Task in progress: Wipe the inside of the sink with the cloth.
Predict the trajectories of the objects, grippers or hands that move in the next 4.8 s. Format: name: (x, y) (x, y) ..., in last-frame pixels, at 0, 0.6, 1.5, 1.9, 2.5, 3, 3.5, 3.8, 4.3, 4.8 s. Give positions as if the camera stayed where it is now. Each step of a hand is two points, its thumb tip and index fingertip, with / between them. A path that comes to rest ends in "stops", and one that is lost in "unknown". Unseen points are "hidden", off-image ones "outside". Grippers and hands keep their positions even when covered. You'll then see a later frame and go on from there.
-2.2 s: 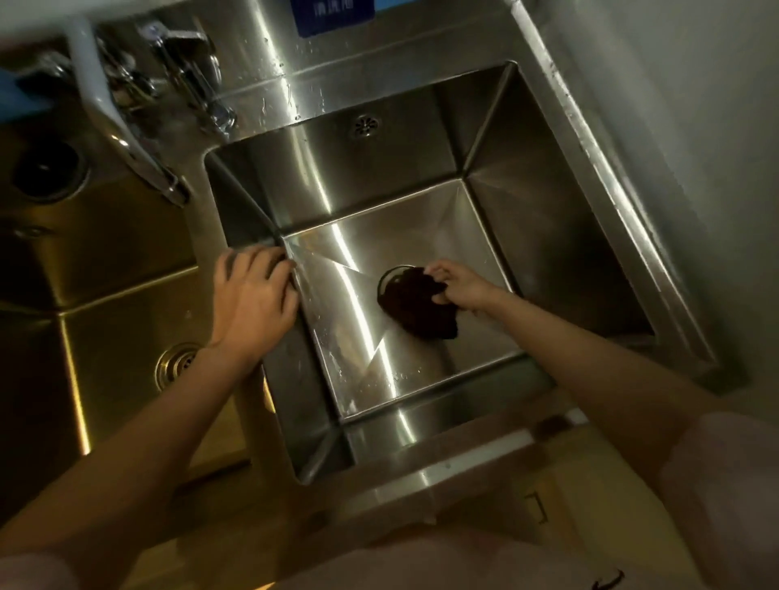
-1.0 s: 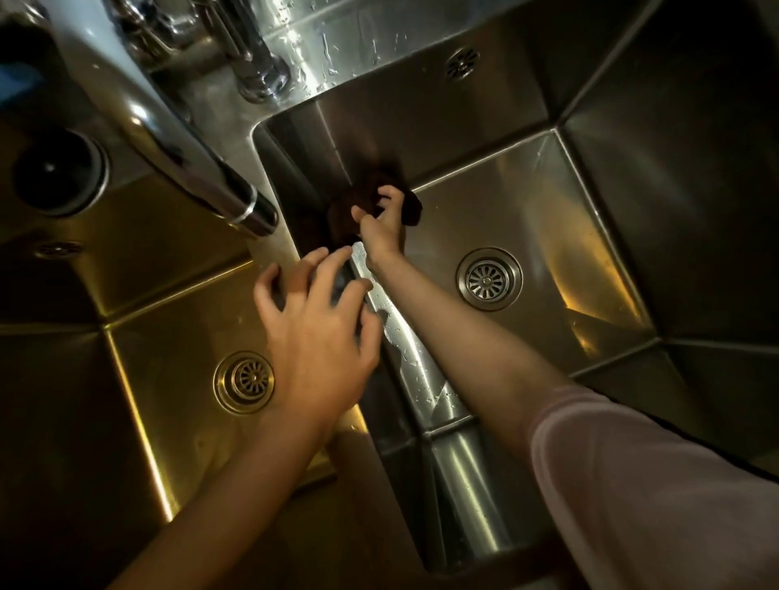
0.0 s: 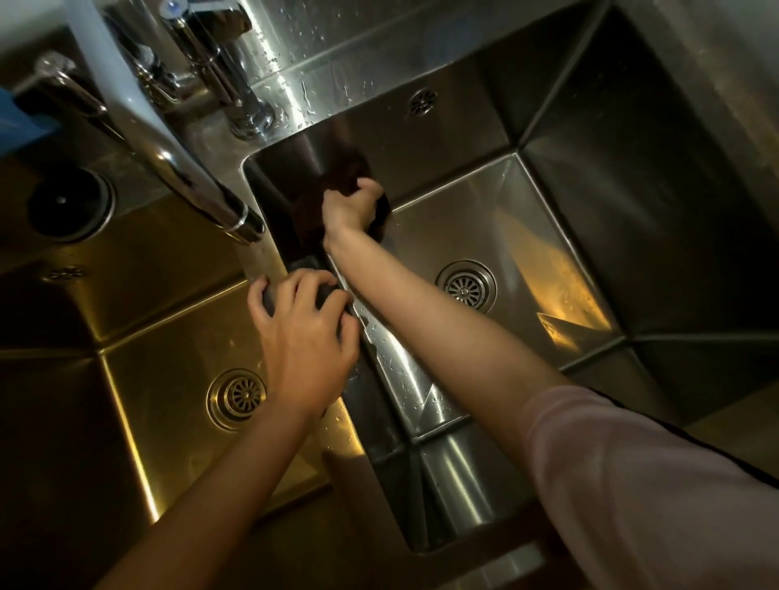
dark brown cloth: (343, 209) (363, 207) (396, 208) (402, 180) (426, 155) (430, 188) (466, 86) (457, 137) (453, 176) (502, 80)
left hand: (343, 311)/(342, 301) (345, 307)/(345, 302) (347, 307)/(345, 267) (344, 308)/(342, 274) (347, 307)/(346, 284) (347, 305)/(347, 284) (350, 308)/(349, 293) (349, 305)/(349, 288) (346, 309)/(345, 298) (349, 309)/(347, 299)
right hand: (328, 200)/(350, 184) (352, 201)/(373, 187) (393, 208)/(409, 195) (401, 170)/(420, 148) (433, 157)/(451, 133) (439, 186)/(451, 167) (482, 81)/(507, 48) (471, 136)/(491, 111) (462, 174)/(476, 157) (515, 68)/(542, 35)

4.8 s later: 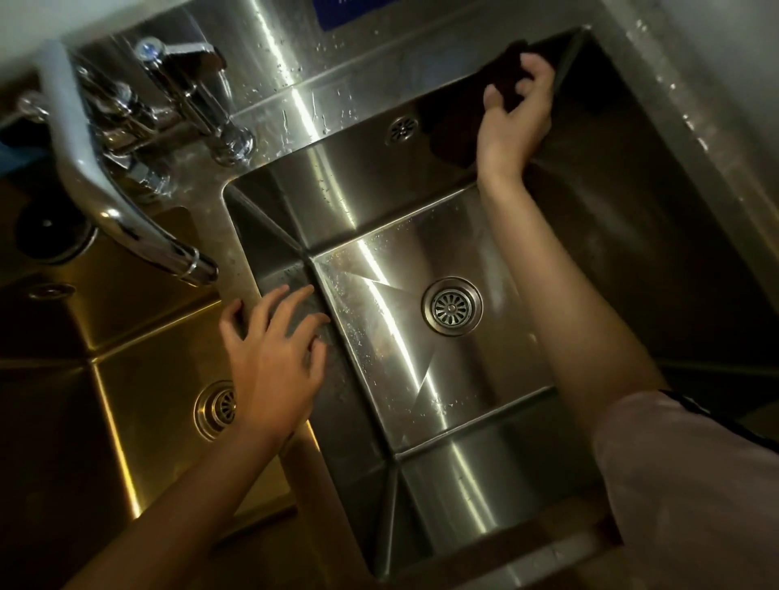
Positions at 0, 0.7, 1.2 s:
dark brown cloth: (481, 110) (479, 177) (513, 112)
right hand: (493, 98)/(519, 68) (491, 172)/(505, 156) (535, 106)/(555, 78)

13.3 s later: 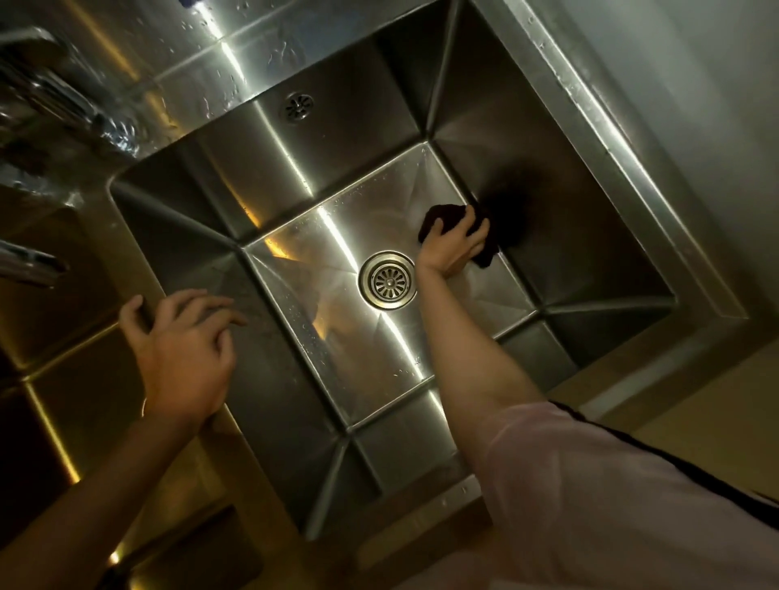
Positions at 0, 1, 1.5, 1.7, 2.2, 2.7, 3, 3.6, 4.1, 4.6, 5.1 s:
dark brown cloth: (455, 234) (403, 183) (371, 200) (336, 228) (279, 269) (333, 290) (315, 324) (341, 375) (438, 326) (481, 287) (417, 344)
left hand: (225, 326)/(239, 320) (223, 329)/(241, 330) (224, 325)/(242, 330) (226, 321)/(245, 326) (223, 322)/(245, 325) (224, 324)/(247, 326) (223, 324)/(248, 325) (223, 321)/(246, 327) (213, 336)/(230, 331) (213, 338)/(229, 330) (225, 324)/(234, 324)
right hand: (441, 223)/(473, 208) (386, 200)/(388, 163) (355, 214)/(370, 178) (328, 250)/(324, 208) (281, 302)/(258, 269) (339, 317)/(324, 281) (325, 353)/(305, 318) (357, 402)/(333, 367) (463, 343)/(439, 308) (502, 307)/(488, 267) (441, 356)/(414, 326)

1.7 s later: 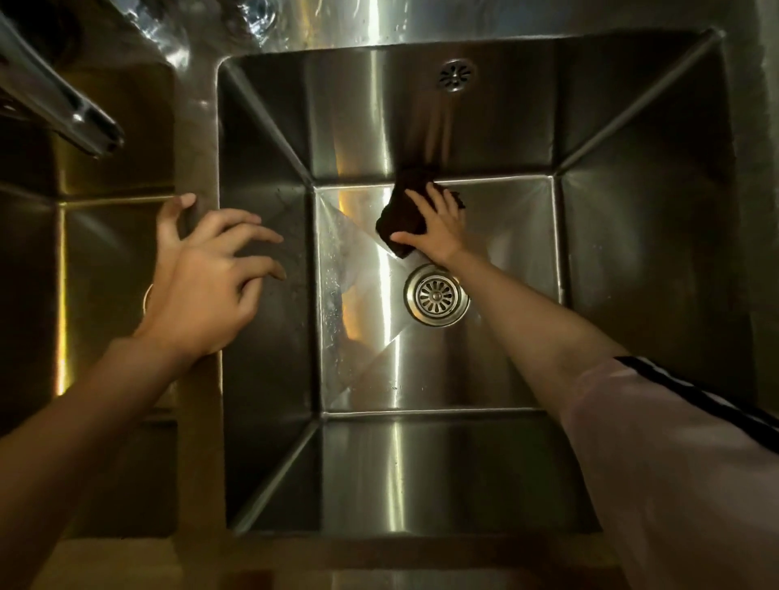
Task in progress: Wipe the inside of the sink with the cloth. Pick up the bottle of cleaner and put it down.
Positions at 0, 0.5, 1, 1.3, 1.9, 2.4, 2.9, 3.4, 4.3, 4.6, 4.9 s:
dark brown cloth: (414, 218) (337, 228) (378, 276) (343, 300) (342, 362) (460, 367) (524, 353) (431, 374) (442, 356) (496, 372) (531, 430)
left hand: (263, 268)/(278, 278) (260, 267)/(279, 278) (259, 269)/(281, 280) (258, 269)/(282, 279) (260, 266)/(279, 280) (243, 271)/(262, 275) (242, 272)/(261, 273) (260, 268)/(269, 269) (332, 369)/(313, 339) (333, 410)/(297, 358) (302, 467)/(243, 383)
right hand: (395, 235)/(412, 191) (323, 262)/(318, 218) (369, 305)/(374, 263) (338, 333)/(337, 289) (343, 397)/(339, 350) (476, 398)/(471, 351) (535, 385)/(543, 338) (447, 400)/(437, 355) (455, 383)/(462, 326) (502, 401)/(530, 325) (535, 471)/(597, 379)

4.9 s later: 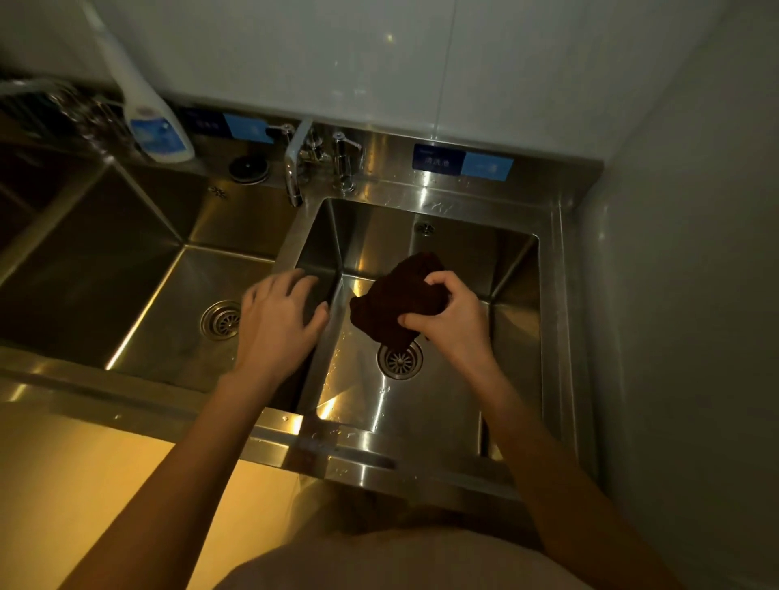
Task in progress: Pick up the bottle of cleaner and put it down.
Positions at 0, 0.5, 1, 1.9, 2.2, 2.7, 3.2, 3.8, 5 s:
dark brown cloth: (399, 300) (319, 295) (129, 311) (177, 207) (175, 190) (153, 162) (171, 157) (178, 159) (73, 217)
white spray bottle of cleaner: (142, 103) (142, 103) (142, 103) (142, 103) (142, 103) (142, 103) (142, 103) (142, 85) outside
left hand: (322, 304)/(312, 276) (211, 295)/(201, 262) (34, 349)/(22, 313) (107, 233)/(98, 209) (116, 207)/(107, 185) (122, 165)/(110, 136) (152, 136)/(109, 91) (149, 90)/(110, 69) outside
right hand: (399, 320)/(419, 285) (313, 316)/(338, 279) (126, 333)/(146, 289) (179, 228)/(192, 189) (176, 209)/(189, 171) (154, 182)/(163, 151) (162, 172)/(182, 151) (170, 175)/(188, 156) (72, 237)/(86, 205)

